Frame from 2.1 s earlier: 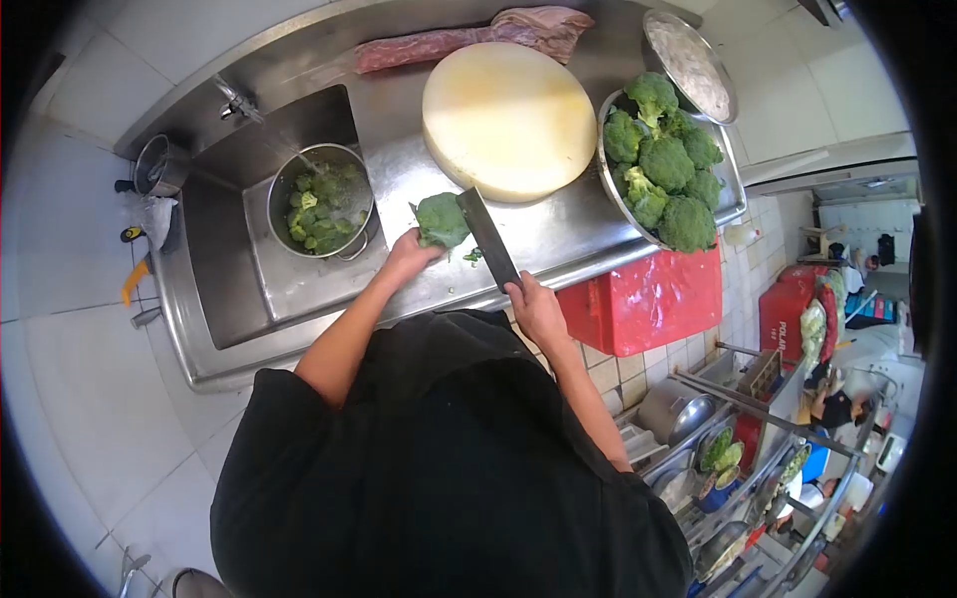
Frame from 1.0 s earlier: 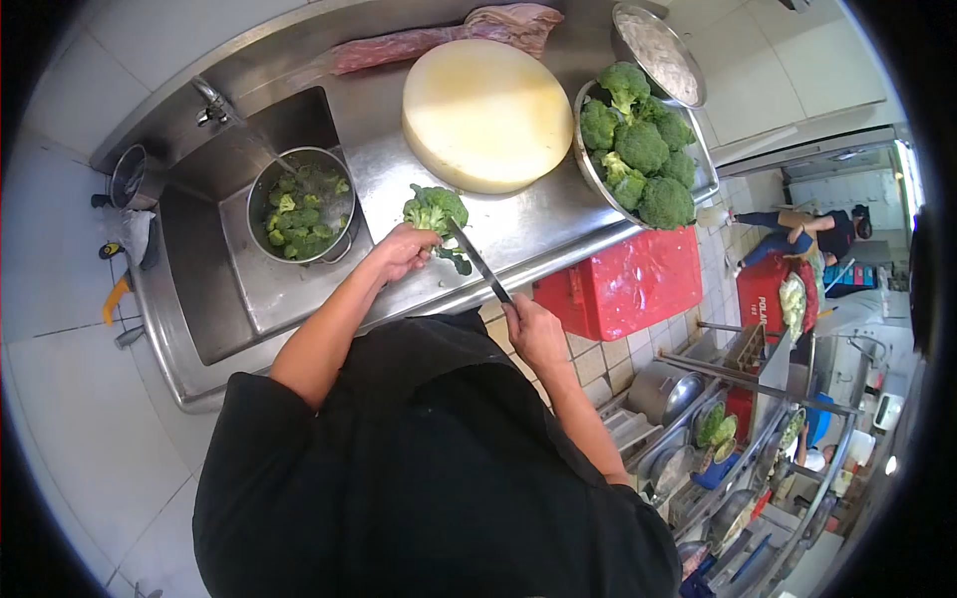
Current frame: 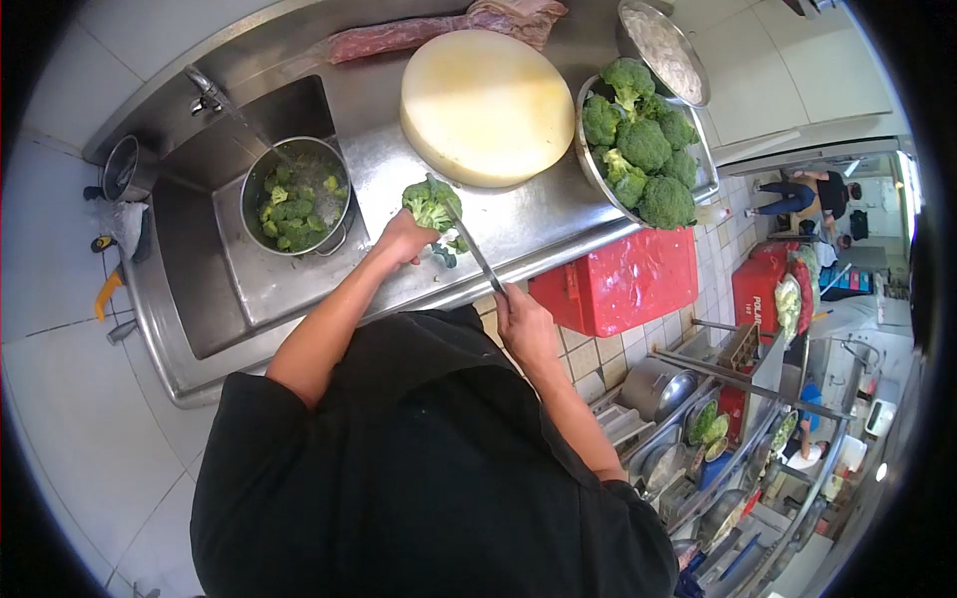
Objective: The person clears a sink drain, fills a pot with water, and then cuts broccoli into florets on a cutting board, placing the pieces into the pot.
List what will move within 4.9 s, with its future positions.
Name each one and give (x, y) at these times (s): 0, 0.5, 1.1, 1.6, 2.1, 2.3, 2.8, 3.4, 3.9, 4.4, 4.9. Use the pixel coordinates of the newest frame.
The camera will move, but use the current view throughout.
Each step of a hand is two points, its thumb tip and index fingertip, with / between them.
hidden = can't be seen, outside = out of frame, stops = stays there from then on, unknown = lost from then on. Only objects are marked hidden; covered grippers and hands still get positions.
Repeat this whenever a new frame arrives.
cleaver with wooden handle: (477, 253) (479, 253) (478, 253) (482, 245) (477, 248) (476, 247) (476, 246) (463, 254) (461, 250) (456, 238) (480, 249)
left hand: (437, 237)/(423, 235) (423, 234)/(402, 211) (417, 233)/(412, 210) (433, 226)/(432, 232) (439, 227)/(435, 230) (440, 229)/(437, 232) (425, 239)/(414, 230) (418, 232)/(408, 223) (423, 231)/(414, 228) (419, 229)/(411, 223) (412, 229)/(408, 216)
right hand: (500, 296)/(506, 294) (503, 300)/(511, 302) (500, 292)/(507, 293) (501, 291)/(510, 297) (498, 295)/(504, 295) (498, 293)/(506, 296) (501, 295)/(507, 297) (488, 291)/(493, 290) (488, 293)/(492, 289) (475, 283)/(482, 276) (499, 294)/(506, 294)

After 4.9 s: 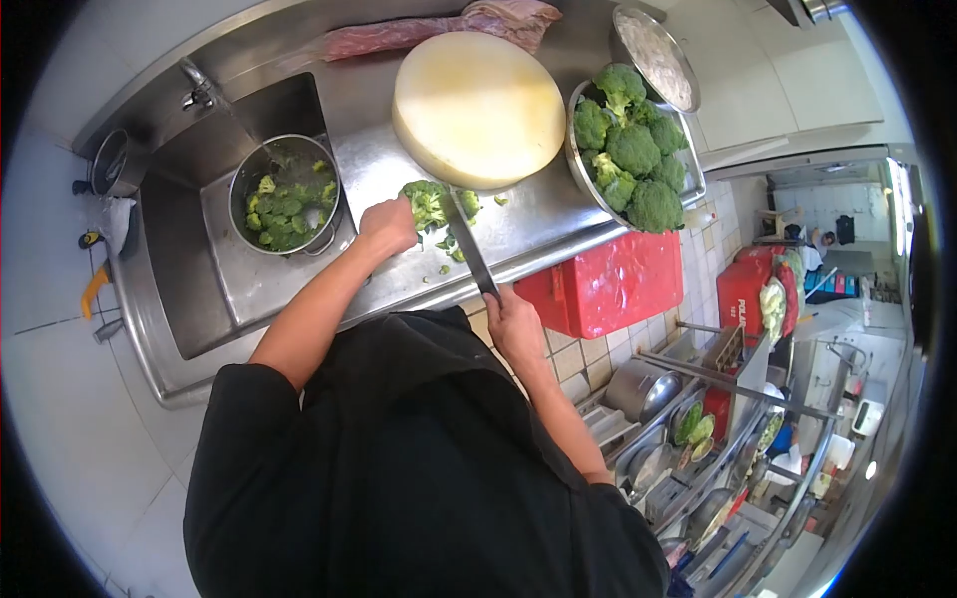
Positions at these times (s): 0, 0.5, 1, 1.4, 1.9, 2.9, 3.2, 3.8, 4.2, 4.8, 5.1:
cleaver with wooden handle: (471, 250) (474, 245) (463, 241) (470, 255) (450, 255) (457, 259) (463, 262) (446, 253) (443, 244) (518, 212) (523, 192)
broccoli head: (425, 206) (412, 196) (415, 198) (407, 207) (417, 208) (419, 206) (412, 215) (416, 220) (412, 235) (276, 360) (253, 431)
left hand: (403, 229)/(399, 216) (416, 232)/(409, 230) (413, 235)/(406, 240) (391, 240)/(382, 218) (399, 235)/(388, 213) (423, 242)/(404, 243) (396, 240)/(387, 229) (394, 240)/(392, 226) (399, 247)/(399, 229) (277, 388)/(286, 365) (259, 447)/(247, 435)
right hand: (490, 295)/(496, 295) (489, 292)/(496, 295) (481, 288)/(486, 286) (486, 298)/(492, 302) (475, 292)/(482, 291) (480, 298)/(487, 300) (483, 303)/(489, 306) (474, 295)/(480, 293) (462, 285)/(472, 285) (517, 253)/(517, 262) (521, 236)/(523, 242)

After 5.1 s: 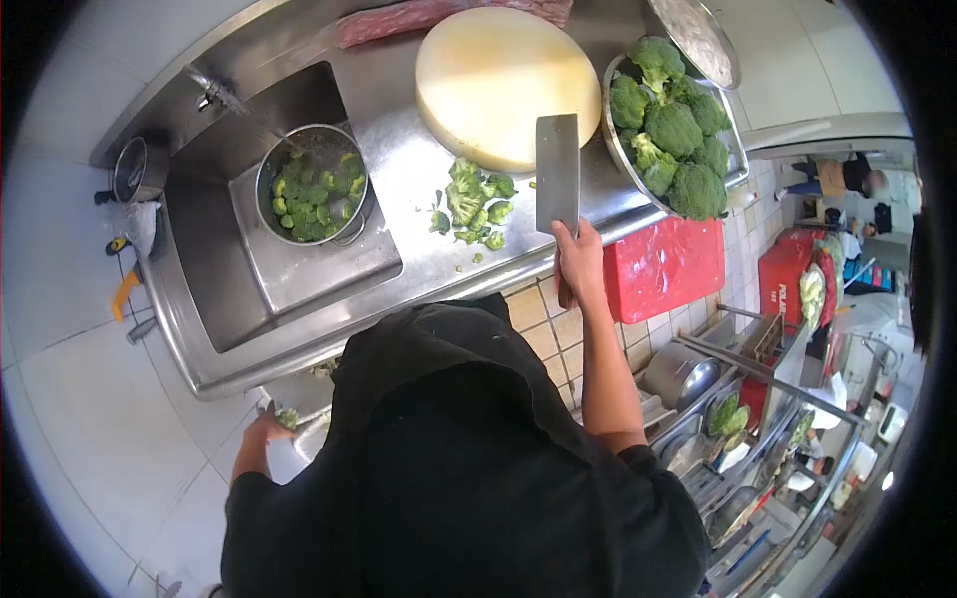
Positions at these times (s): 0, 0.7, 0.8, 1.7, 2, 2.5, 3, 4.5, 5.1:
cleaver with wooden handle: (558, 178) (526, 94) (525, 98) (525, 96) (528, 119) (500, 139) (496, 151) (551, 100) (551, 100)
large broccoli chunk: (465, 193) (472, 185) (470, 184) (465, 170) (464, 154) (466, 137) (471, 141) (442, 203) (432, 192)
handful of broccoli florets: (481, 227) (481, 227) (481, 227) (481, 227) (481, 227) (481, 227) (481, 227) (481, 227) (444, 250)
left hand: (293, 434)/(282, 423) (478, 207)/(460, 174) (467, 199)/(454, 178) (470, 181)/(452, 174) (461, 163)/(458, 145) (459, 140)/(466, 123) (457, 142)/(468, 126) (442, 223)/(454, 191) (442, 266)/(448, 237)
right hand: (556, 226)/(558, 231) (557, 144)/(550, 125) (564, 155)/(561, 136) (559, 164)/(563, 140) (550, 179)/(558, 162) (521, 196)/(521, 203) (515, 207)/(517, 218) (523, 230)/(520, 217) (465, 246)/(460, 229)

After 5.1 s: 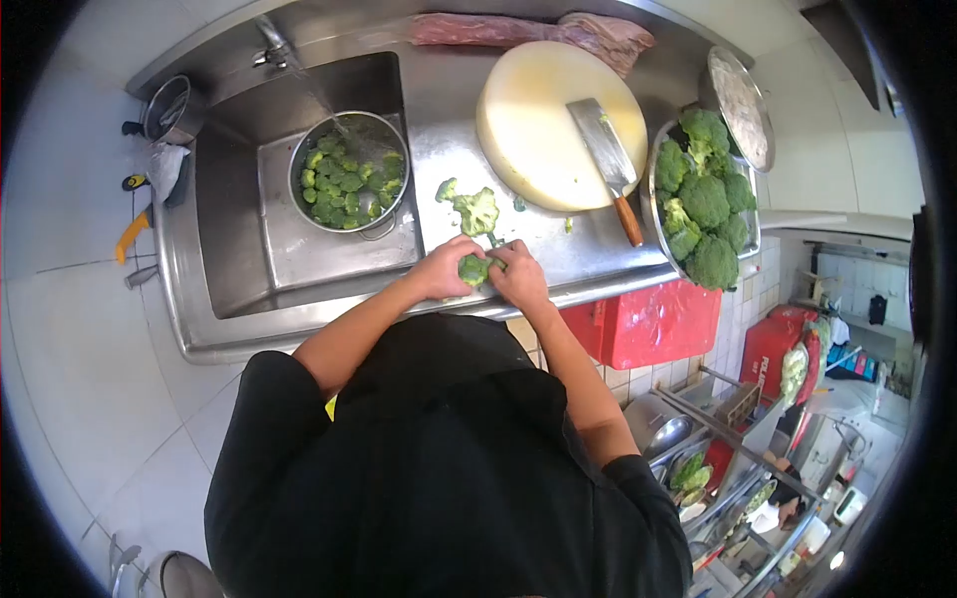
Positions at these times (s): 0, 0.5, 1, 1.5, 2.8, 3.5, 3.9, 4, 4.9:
cleaver with wooden handle: (604, 149) (604, 149) (604, 149) (604, 149) (604, 149) (601, 156) (581, 230) (587, 226) (599, 215)
large broccoli chunk: (477, 211) (477, 211) (475, 211) (506, 236) (322, 188) (529, 168) (548, 125) (561, 147) (561, 161)
handful of broccoli florets: (474, 269) (331, 178) hidden hidden hidden hidden hidden hidden hidden
left hand: (470, 284)/(482, 258) (366, 186)/(339, 167) (411, 207)/(405, 186) (387, 189)/(372, 157) (324, 194)/(308, 176) (515, 164)/(516, 141) (536, 114)/(536, 93) (551, 138)/(548, 113) (564, 169)/(560, 145)
right hand: (495, 269)/(493, 252) (479, 256)/(480, 246) (470, 218)/(474, 186) (516, 203)/(502, 214) (391, 205)/(401, 196) (610, 220)/(621, 206) (583, 306)/(589, 299) (585, 303)/(590, 298) (618, 272)/(618, 279)

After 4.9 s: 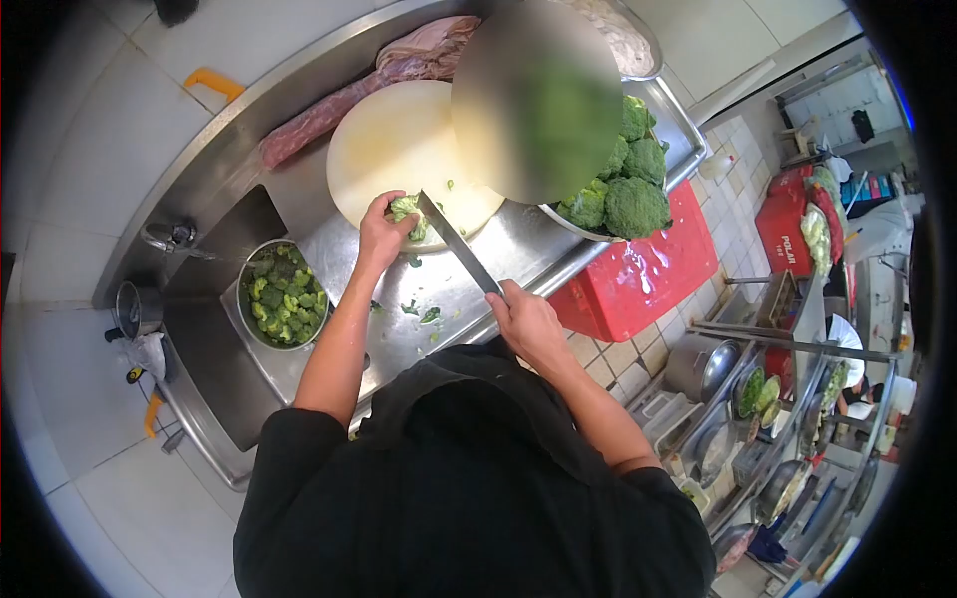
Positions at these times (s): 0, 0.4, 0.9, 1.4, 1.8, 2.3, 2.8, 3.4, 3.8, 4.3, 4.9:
cleaver with wooden handle: (459, 247) (458, 246) (462, 243) (445, 256) (457, 236) (490, 202) (489, 200) (482, 197) (488, 195) (494, 201) (506, 223)
large broccoli chunk: (407, 215) (410, 215) (413, 222) (409, 223) (411, 218) (359, 245) hidden hidden hidden hidden hidden
left hand: (417, 218)/(405, 197) (418, 218)/(405, 198) (403, 237)/(396, 223) (401, 236)/(395, 224) (420, 234)/(397, 205) (374, 252)/(349, 225) (201, 238)/(209, 236) (173, 236)/(179, 238) (178, 243)/(175, 241) (362, 274)/(360, 263) (643, 245)/(654, 181)
right hand: (493, 297)/(505, 299) (493, 295)/(505, 299) (492, 291)/(506, 297) (476, 306)/(489, 307) (489, 278)/(497, 282) (514, 243)/(528, 242) (511, 242)/(523, 243) (500, 242)/(515, 244) (506, 243)/(519, 245) (504, 251)/(520, 244) (533, 277)/(530, 265)

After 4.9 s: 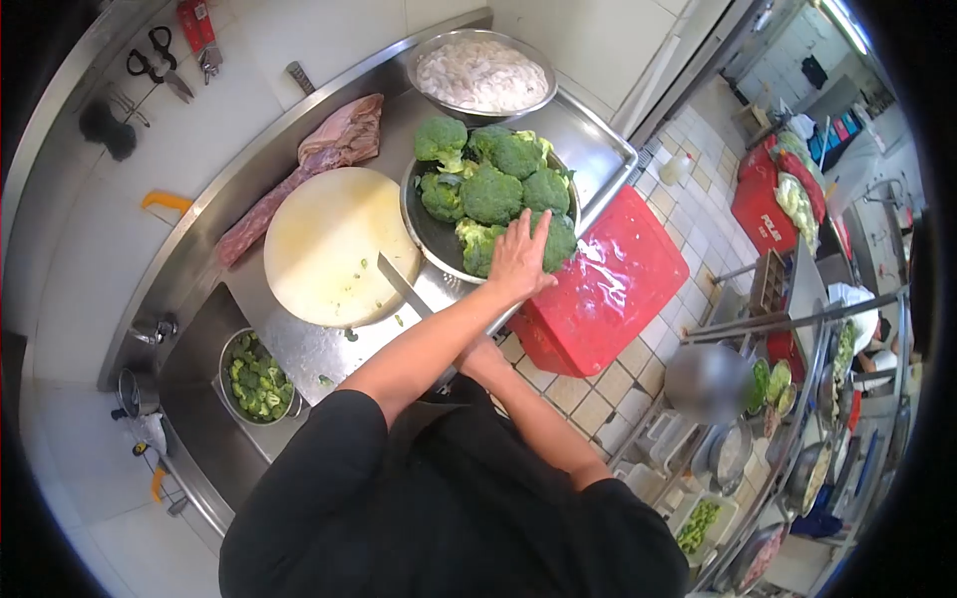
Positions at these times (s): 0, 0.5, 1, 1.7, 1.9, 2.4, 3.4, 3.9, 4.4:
cleaver with wooden handle: (407, 290) (427, 313) (413, 298) (362, 367) (349, 365) (353, 398) (348, 393) (341, 389) (360, 385)
broccoli head: (441, 142) (441, 136) (404, 142) (339, 360) (333, 356) (328, 358) (315, 361) stops
left hand: (551, 280)/(544, 213) (489, 170)/(451, 136) (408, 156)/(384, 124) (335, 388)/(330, 384) (330, 382)/(336, 377) (319, 384)/(327, 389) (296, 382)/(317, 389) (303, 380)/(318, 386) (304, 383)/(309, 397)
right hand: (441, 336)/(441, 324) (442, 336)/(453, 333) (441, 336)/(449, 332) (395, 398)/(407, 392) (384, 399)/(393, 393) (385, 425)/(396, 421) (378, 422)/(391, 421) (368, 417)/(382, 416) (387, 416)/(401, 417)

